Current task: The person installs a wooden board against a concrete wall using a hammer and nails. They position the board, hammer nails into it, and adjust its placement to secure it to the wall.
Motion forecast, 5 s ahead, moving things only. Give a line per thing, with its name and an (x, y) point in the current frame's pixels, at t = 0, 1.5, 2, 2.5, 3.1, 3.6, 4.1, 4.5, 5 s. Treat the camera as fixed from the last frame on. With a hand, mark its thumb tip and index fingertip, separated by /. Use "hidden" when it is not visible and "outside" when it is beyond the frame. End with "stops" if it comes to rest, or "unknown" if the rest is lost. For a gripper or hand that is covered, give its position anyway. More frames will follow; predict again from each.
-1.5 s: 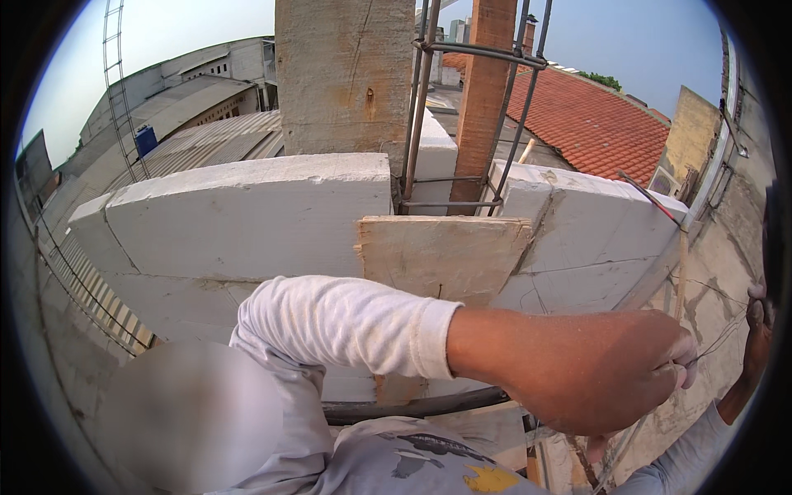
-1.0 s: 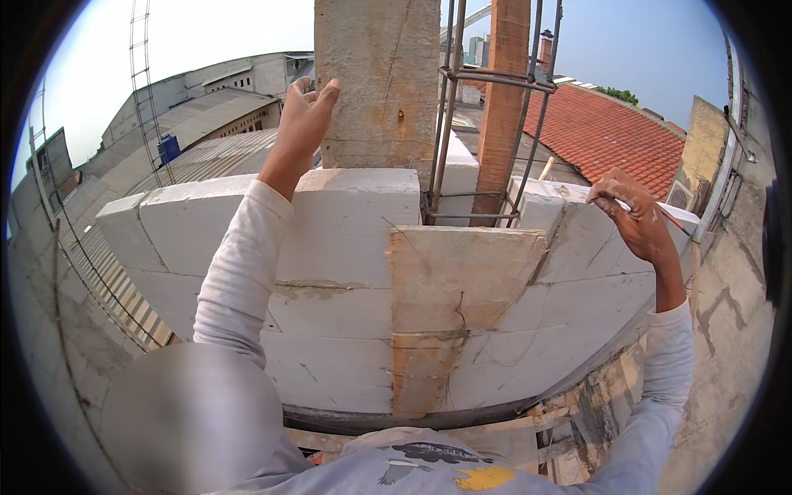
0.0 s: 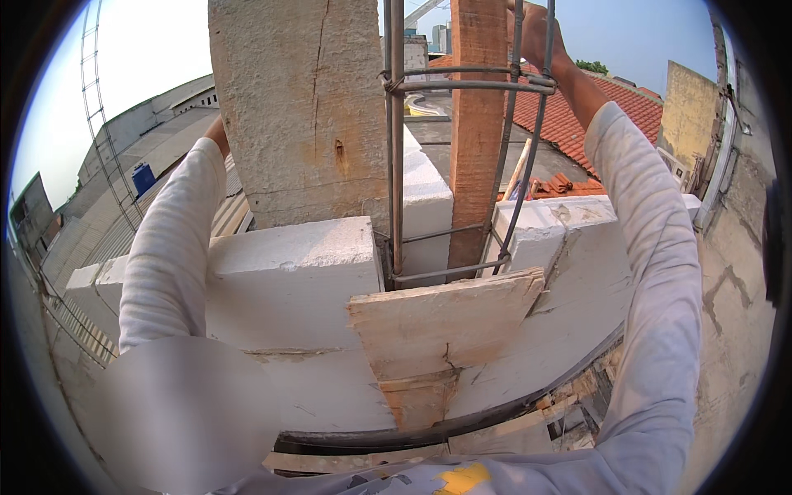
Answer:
thin metal tie wire: hidden (249, 214) (211, 249) (281, 260) (230, 270) (216, 282) (337, 269) (378, 264) (399, 265)
left hand: (274, 92)/(275, 98) (237, 213)/(244, 213) (193, 258)/(196, 277) (282, 290)/(301, 300) (232, 312)/(244, 305) (205, 328)/(223, 324) (373, 309)/(398, 304) (429, 291)/(453, 286) (431, 281)/(456, 274)
right hand: (497, 14)/(501, 14) (508, 176)/(496, 171) (543, 193)/(539, 187) (554, 195)/(547, 195) (554, 196)/(560, 208) (541, 176)/(551, 184) (569, 185)/(567, 203) (582, 216)/(580, 234) (493, 255)/(482, 261)

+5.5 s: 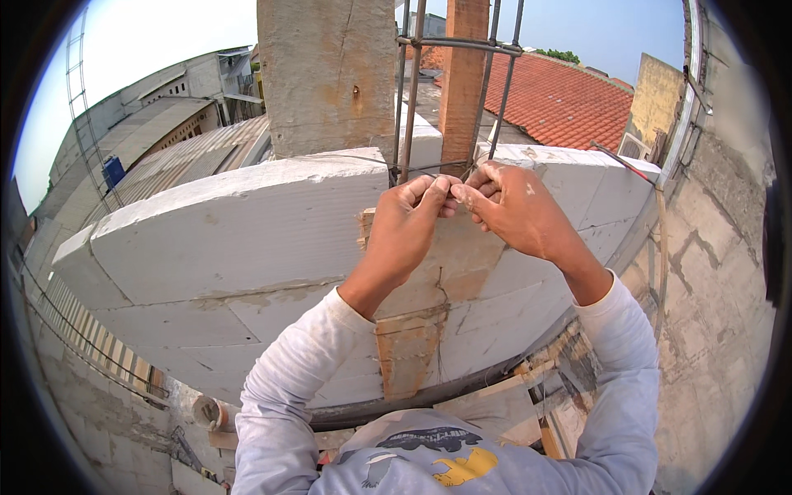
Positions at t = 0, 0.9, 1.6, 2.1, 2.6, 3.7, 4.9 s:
thin metal tie wire: (402, 171) (412, 156) (425, 160) (447, 164) (446, 161) (465, 161) (458, 165)
steel pincers with green and red handles: (626, 165) (626, 165) (626, 165) (626, 165) (620, 158) (575, 191) (485, 238)
left hand: (446, 180)/(461, 190) (443, 184)/(441, 170) (380, 179)/(383, 164) (401, 173)/(405, 160) (398, 182)/(405, 164) (421, 182)/(445, 166) (431, 177)/(439, 138)
right hand: (462, 188)/(472, 190) (479, 184)/(474, 173) (470, 184)/(478, 179) (488, 177)/(455, 189) (635, 175)/(630, 150) (581, 236)/(577, 210) (487, 279)/(511, 238)

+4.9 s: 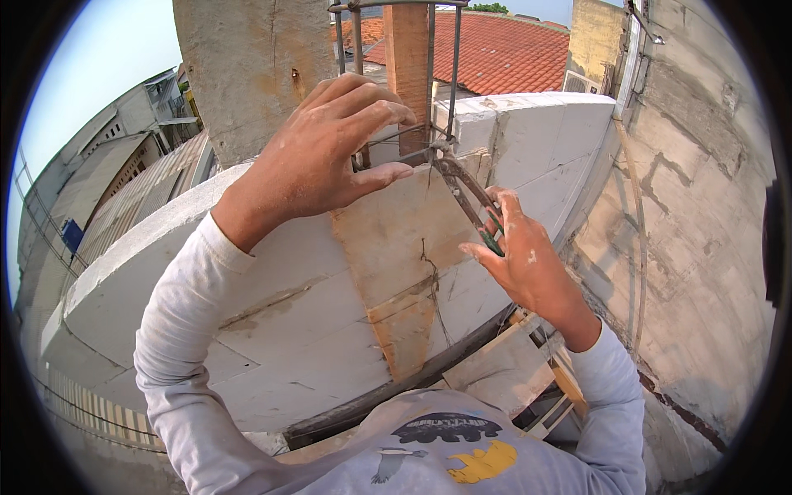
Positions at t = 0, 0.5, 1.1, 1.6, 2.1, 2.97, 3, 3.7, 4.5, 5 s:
thin metal tie wire: (415, 132) (379, 144) (372, 146) (375, 142) (380, 138) (385, 138) (384, 139) stops
steel pincers with green and red handles: (470, 202) (476, 194) (482, 191) (481, 202) (492, 177) (488, 188) (489, 191) (512, 151) (479, 171) (477, 192)
left hand: (392, 150)/(392, 107) (203, 96)/(198, 94) (233, 152)/(228, 135) (235, 151)/(224, 135) (235, 147)/(232, 120) (243, 143)/(228, 107) (242, 144)/(228, 108) (230, 151)/(219, 134) (237, 153)/(233, 132) (234, 155)/(229, 130)
right hand: (473, 243)/(488, 196) (493, 227)/(502, 190) (508, 228)/(513, 179) (494, 240)/(500, 223) (527, 206)/(523, 193) (518, 209)/(506, 192) (520, 212)/(507, 197) (570, 210)/(528, 174) (520, 219)/(499, 178) (499, 234)/(506, 192)

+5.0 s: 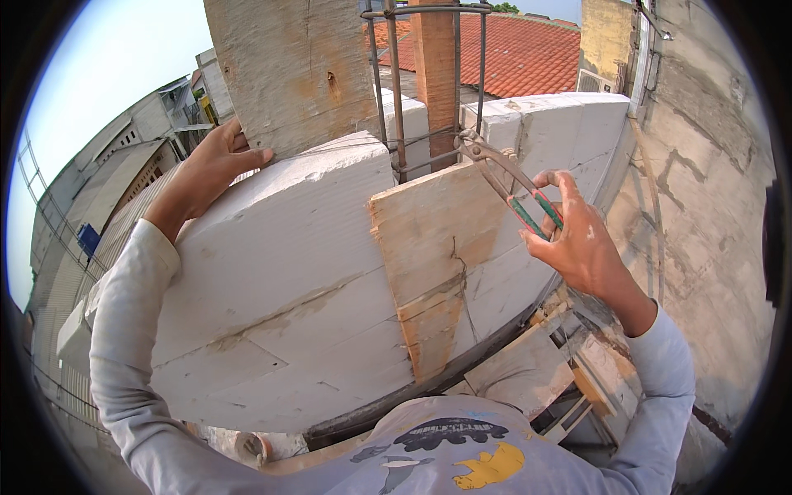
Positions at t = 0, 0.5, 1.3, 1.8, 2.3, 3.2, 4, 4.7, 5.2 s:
thin metal tie wire: (415, 139) (416, 137) (414, 139) (423, 137) (406, 146) (392, 148) (394, 150) (388, 152) (388, 152)
steel pincers with green and red handles: (512, 188) (514, 189) (508, 187) (523, 169) (506, 182) (508, 176) (505, 188) (375, 232) (189, 218)
left hand: (272, 152)/(263, 129) (274, 150)/(267, 127) (275, 149)/(265, 131) (277, 150)/(268, 129) (279, 148)/(263, 132) (270, 154)/(254, 139) (267, 154)/(246, 152) (346, 204)/(353, 192) (193, 130)/(188, 134)
right hand: (531, 228)/(536, 189) (535, 206)/(531, 198) (527, 214)/(524, 222) (560, 203)/(557, 164) (537, 197)/(524, 213) (544, 210)/(546, 175) (540, 207)/(515, 195) (450, 268)/(427, 228) (453, 75)/(434, 64)

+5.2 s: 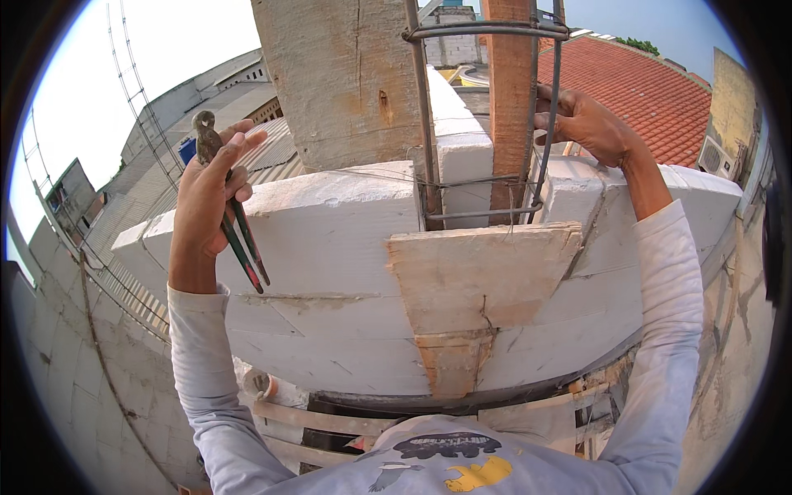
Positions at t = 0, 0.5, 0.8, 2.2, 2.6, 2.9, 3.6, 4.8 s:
steel pincers with green and red handles: (229, 204) (263, 173) (262, 174) (212, 227) (355, 317) (470, 368) (489, 432) outside
left hand: (239, 135)/(246, 128) (295, 122)/(288, 134) (295, 120)/(284, 133) (228, 145)/(237, 148) (225, 289)/(256, 264) (481, 364)/(489, 360) (506, 437)/(515, 425) (500, 447)/(494, 444)

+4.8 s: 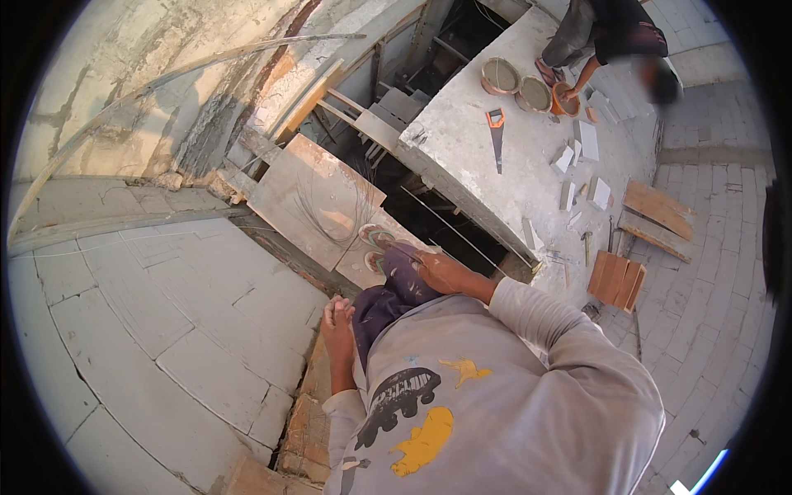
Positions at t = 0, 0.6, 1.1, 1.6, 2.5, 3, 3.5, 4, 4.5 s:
steel pincers with green and red handles: (406, 254) (519, 257) (540, 224) (561, 191) (596, 182) (589, 204) (573, 234) (579, 241) (582, 245)
claw hammer with wooden handle: (587, 247) (587, 247) (587, 247) (587, 247) (587, 247) (587, 247) (583, 249) (579, 270) (579, 263)
left hand: (338, 302)/(341, 297) (335, 313)/(336, 309) (378, 285)/(381, 288) (465, 153)/(457, 158) (593, 156)/(586, 159) (590, 209)/(587, 207) (572, 236)/(573, 234) (579, 246)/(578, 245) (585, 250)/(582, 250)
right hand: (419, 266)/(417, 258) (517, 264)/(516, 264) (539, 227)/(538, 233) (560, 197)/(555, 200) (594, 184)/(595, 190) (583, 238)/(582, 240) (578, 249)/(579, 248) (575, 269)/(577, 272) (573, 261)/(576, 264)

